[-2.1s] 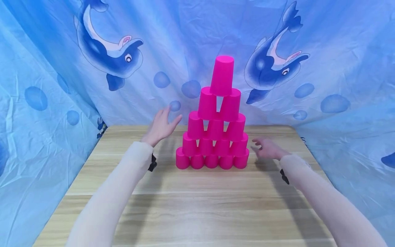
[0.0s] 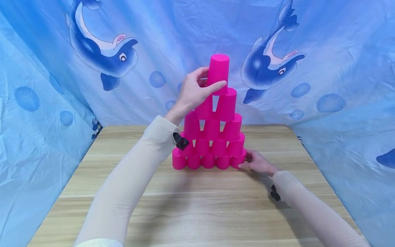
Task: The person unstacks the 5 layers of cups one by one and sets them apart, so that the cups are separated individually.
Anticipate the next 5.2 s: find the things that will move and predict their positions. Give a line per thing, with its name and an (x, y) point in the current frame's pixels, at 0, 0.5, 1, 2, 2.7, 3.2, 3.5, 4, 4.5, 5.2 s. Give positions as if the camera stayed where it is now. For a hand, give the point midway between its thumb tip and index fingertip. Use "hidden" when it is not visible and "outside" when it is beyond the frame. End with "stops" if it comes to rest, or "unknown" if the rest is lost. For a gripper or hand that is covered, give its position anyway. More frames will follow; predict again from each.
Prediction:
pink plastic cup: (218, 74) (218, 71) (186, 64) (119, 128) (90, 152) (86, 154) (87, 153) (86, 153) (84, 155) (84, 155)
left hand: (216, 74) (216, 72) (184, 65) (113, 127) (83, 154) (78, 156) (80, 157) (79, 155) (87, 123) (167, 106)

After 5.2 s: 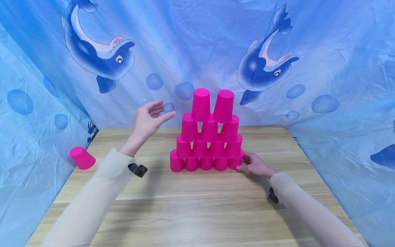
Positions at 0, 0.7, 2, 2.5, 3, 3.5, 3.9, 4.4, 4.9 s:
pink plastic cup: (201, 105) (201, 104) (168, 96) (144, 114) (130, 135) (118, 147) (108, 153) (103, 154) (100, 154)
left hand: (164, 107) (197, 102) (164, 94) (139, 112) (124, 133) (110, 145) (99, 152) (94, 154) (91, 155)

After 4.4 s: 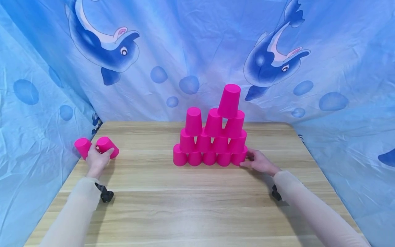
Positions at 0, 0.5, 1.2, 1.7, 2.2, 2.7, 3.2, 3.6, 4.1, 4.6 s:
pink plastic cup: (229, 101) (229, 101) (229, 101) (229, 101) (229, 101) (229, 101) (229, 100) (230, 100) (226, 97) (196, 88)
left hand: (99, 147) (95, 148) (92, 142) (110, 117) (168, 99) (214, 97) (225, 98) (227, 99) (223, 96) (191, 88)

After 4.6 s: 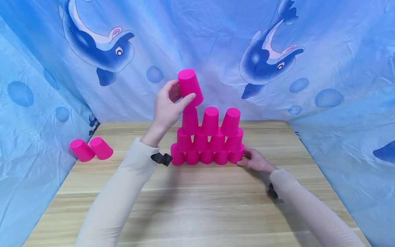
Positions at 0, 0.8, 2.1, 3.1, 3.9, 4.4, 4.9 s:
pink plastic cup: (191, 87) (147, 110) (121, 146) (117, 145) stops
left hand: (185, 87) (142, 110) (113, 146) (109, 147) (109, 132) (144, 118) (181, 119)

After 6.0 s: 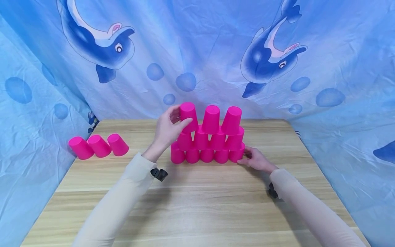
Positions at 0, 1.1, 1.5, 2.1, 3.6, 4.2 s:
pink plastic cup: (189, 117) (144, 126) (125, 139) (102, 152) (70, 166) (70, 165)
left hand: (183, 112) (136, 122) (116, 135) (91, 150) (59, 164) (59, 162)

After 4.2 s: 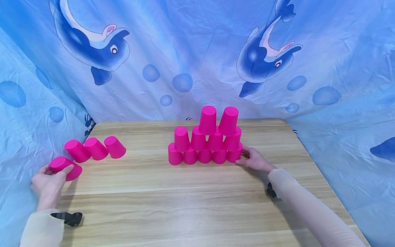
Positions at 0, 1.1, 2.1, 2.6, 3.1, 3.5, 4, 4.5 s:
pink plastic cup: (208, 120) (208, 120) (208, 119) (202, 116) (177, 117) (153, 128) (119, 147) (96, 162)
left hand: (54, 165) (160, 122) (205, 118) (199, 114) (173, 116) (148, 126) (111, 148) (89, 161)

